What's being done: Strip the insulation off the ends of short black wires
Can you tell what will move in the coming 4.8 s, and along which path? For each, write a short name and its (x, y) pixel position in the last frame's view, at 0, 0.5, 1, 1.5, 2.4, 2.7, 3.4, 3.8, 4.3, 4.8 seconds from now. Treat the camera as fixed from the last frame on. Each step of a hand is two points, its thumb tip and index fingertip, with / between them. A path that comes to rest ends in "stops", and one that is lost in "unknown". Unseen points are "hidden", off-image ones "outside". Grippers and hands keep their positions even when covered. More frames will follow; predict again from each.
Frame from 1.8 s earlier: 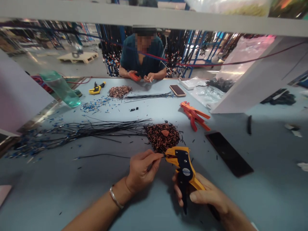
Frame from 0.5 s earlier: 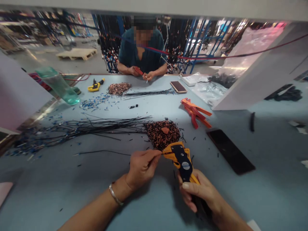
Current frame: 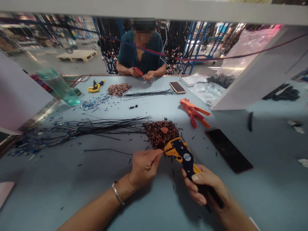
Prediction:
yellow and black wire stripper: (189, 162) (213, 154) (186, 164) (189, 164) (175, 182) stops
short black wire: (124, 153) (123, 153) (122, 154) (121, 154) (129, 154) (130, 154) (131, 154) (132, 153) (126, 153) (126, 152)
left hand: (161, 154)/(164, 155) (157, 151)/(160, 152) (159, 153)/(161, 154) (156, 152)/(158, 154) (167, 168)/(168, 168) (169, 169)/(170, 169) (171, 170)/(172, 172) (171, 171)/(172, 172) (162, 160)/(165, 160) (161, 157)/(163, 156)
right hand: (192, 178)/(185, 177) (215, 164)/(205, 160) (191, 187)/(176, 173) (189, 180)/(179, 173) (186, 165)/(180, 161) (182, 166)/(178, 167) (184, 163)/(180, 165) (184, 161)/(180, 163) (197, 153)/(194, 155) (198, 154)/(193, 153)

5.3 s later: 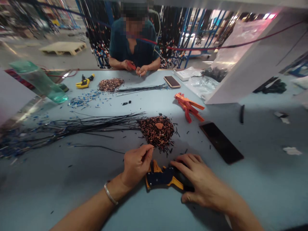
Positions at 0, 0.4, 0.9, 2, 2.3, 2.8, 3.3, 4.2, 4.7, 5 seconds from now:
yellow and black wire stripper: (168, 178) (180, 164) (176, 160) (174, 165) (176, 162) (174, 164) (173, 165) (170, 167) (187, 155) (178, 162)
short black wire: (116, 151) (113, 151) (114, 153) (115, 153) (116, 154) (122, 156) (124, 156) (125, 156) (122, 156) (116, 156)
left hand: (151, 149)/(153, 149) (146, 144)/(148, 145) (151, 149)/(152, 153) (152, 151)/(154, 155) (153, 152)/(155, 157) (160, 160)/(162, 166) (161, 161)/(165, 166) (164, 163)/(168, 164) (154, 153)/(159, 152) (152, 148)/(155, 148)
right hand: (181, 195)/(171, 166) (193, 183)/(179, 163) (189, 186)/(169, 164) (185, 185)/(170, 175) (187, 183)/(172, 172) (180, 181)/(169, 173) (174, 184)/(167, 165) (176, 176)/(168, 162) (185, 168)/(178, 158) (187, 182)/(170, 171)

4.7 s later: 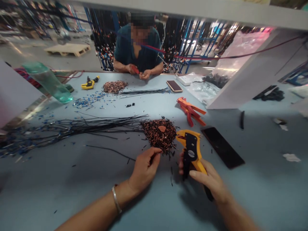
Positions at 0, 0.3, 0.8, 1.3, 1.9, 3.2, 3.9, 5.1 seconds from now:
yellow and black wire stripper: (192, 157) (183, 164) (183, 164) (182, 167) (181, 168) (196, 157) (188, 161) (173, 176)
short black wire: (127, 157) (121, 156) (121, 157) (121, 156) (122, 156) (122, 153) (123, 153) (133, 154)
left hand: (158, 155)/(162, 154) (156, 150)/(159, 150) (156, 152)/(160, 152) (156, 152)/(160, 153) (157, 154)/(160, 157) (152, 152)/(154, 154) (156, 154)/(159, 156) (169, 173)/(171, 173)
right hand: (189, 170)/(182, 160) (191, 184)/(174, 173) (190, 182)/(174, 172) (190, 188)/(174, 175) (186, 184)/(175, 177) (202, 171)/(188, 163) (193, 179)/(179, 167) (178, 171)/(174, 169)

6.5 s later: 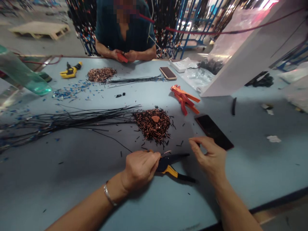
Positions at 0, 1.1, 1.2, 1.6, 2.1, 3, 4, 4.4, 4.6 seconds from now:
yellow and black wire stripper: (167, 166) (164, 166) (166, 165) (180, 148) (171, 156) (167, 161) (167, 160) (165, 164) (165, 164)
short black wire: (126, 148) (115, 144) (112, 144) (110, 147) (114, 147) (120, 144) (123, 144) (125, 144) (127, 143)
left hand: (158, 159)/(160, 160) (145, 142)/(146, 144) (141, 140)/(143, 141) (144, 141)/(146, 143) (147, 142)/(147, 145) (150, 146)/(153, 146) (151, 147)/(155, 148) (158, 152)/(156, 151) (162, 158)/(161, 157)
right hand: (192, 140)/(189, 142) (175, 175)/(166, 158) (179, 172)/(169, 156) (193, 164)/(171, 151) (182, 177)/(167, 163) (179, 173)/(167, 148) (180, 167)/(170, 146) (179, 172)/(167, 149) (178, 172)/(166, 149)

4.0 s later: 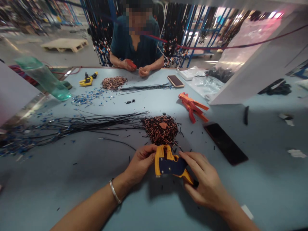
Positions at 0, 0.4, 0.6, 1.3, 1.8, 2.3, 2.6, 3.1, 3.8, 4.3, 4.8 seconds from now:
yellow and black wire stripper: (177, 167) (175, 171) (175, 172) (176, 169) (188, 158) (187, 160) (184, 162) (184, 163) (184, 169) (187, 169) (187, 169)
left hand: (160, 153)/(164, 154) (166, 159)/(165, 157) (171, 166)/(170, 164) (175, 164)/(177, 165) (163, 155)/(167, 157) (153, 147)/(158, 143) (157, 149)/(161, 148) (157, 150)/(162, 149) (159, 152)/(163, 153) (160, 154)/(164, 155) (160, 153)/(162, 158)
right hand: (189, 177)/(179, 153) (188, 182)/(176, 157) (186, 181)/(175, 157) (184, 176)/(176, 160) (187, 171)/(182, 160) (195, 180)/(177, 165) (192, 180)/(176, 167) (194, 183)/(176, 169) (193, 190)/(176, 174) (201, 193)/(178, 173) (197, 188)/(178, 177)

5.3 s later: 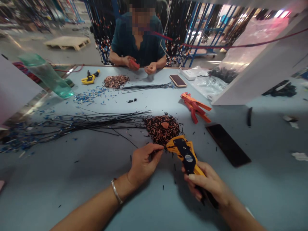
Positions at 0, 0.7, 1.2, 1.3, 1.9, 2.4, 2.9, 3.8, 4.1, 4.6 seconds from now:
yellow and black wire stripper: (191, 163) (192, 161) (189, 169) (190, 169) (191, 170) (191, 171) (203, 156) (188, 170) (190, 166) (216, 151)
right hand: (187, 176)/(183, 173) (198, 180)/(181, 166) (198, 191)/(180, 175) (197, 189)/(180, 175) (200, 192)/(181, 176) (193, 191)/(183, 182) (203, 171)/(192, 163) (196, 193)/(178, 178) (188, 183)/(181, 176) (218, 168)/(204, 157)

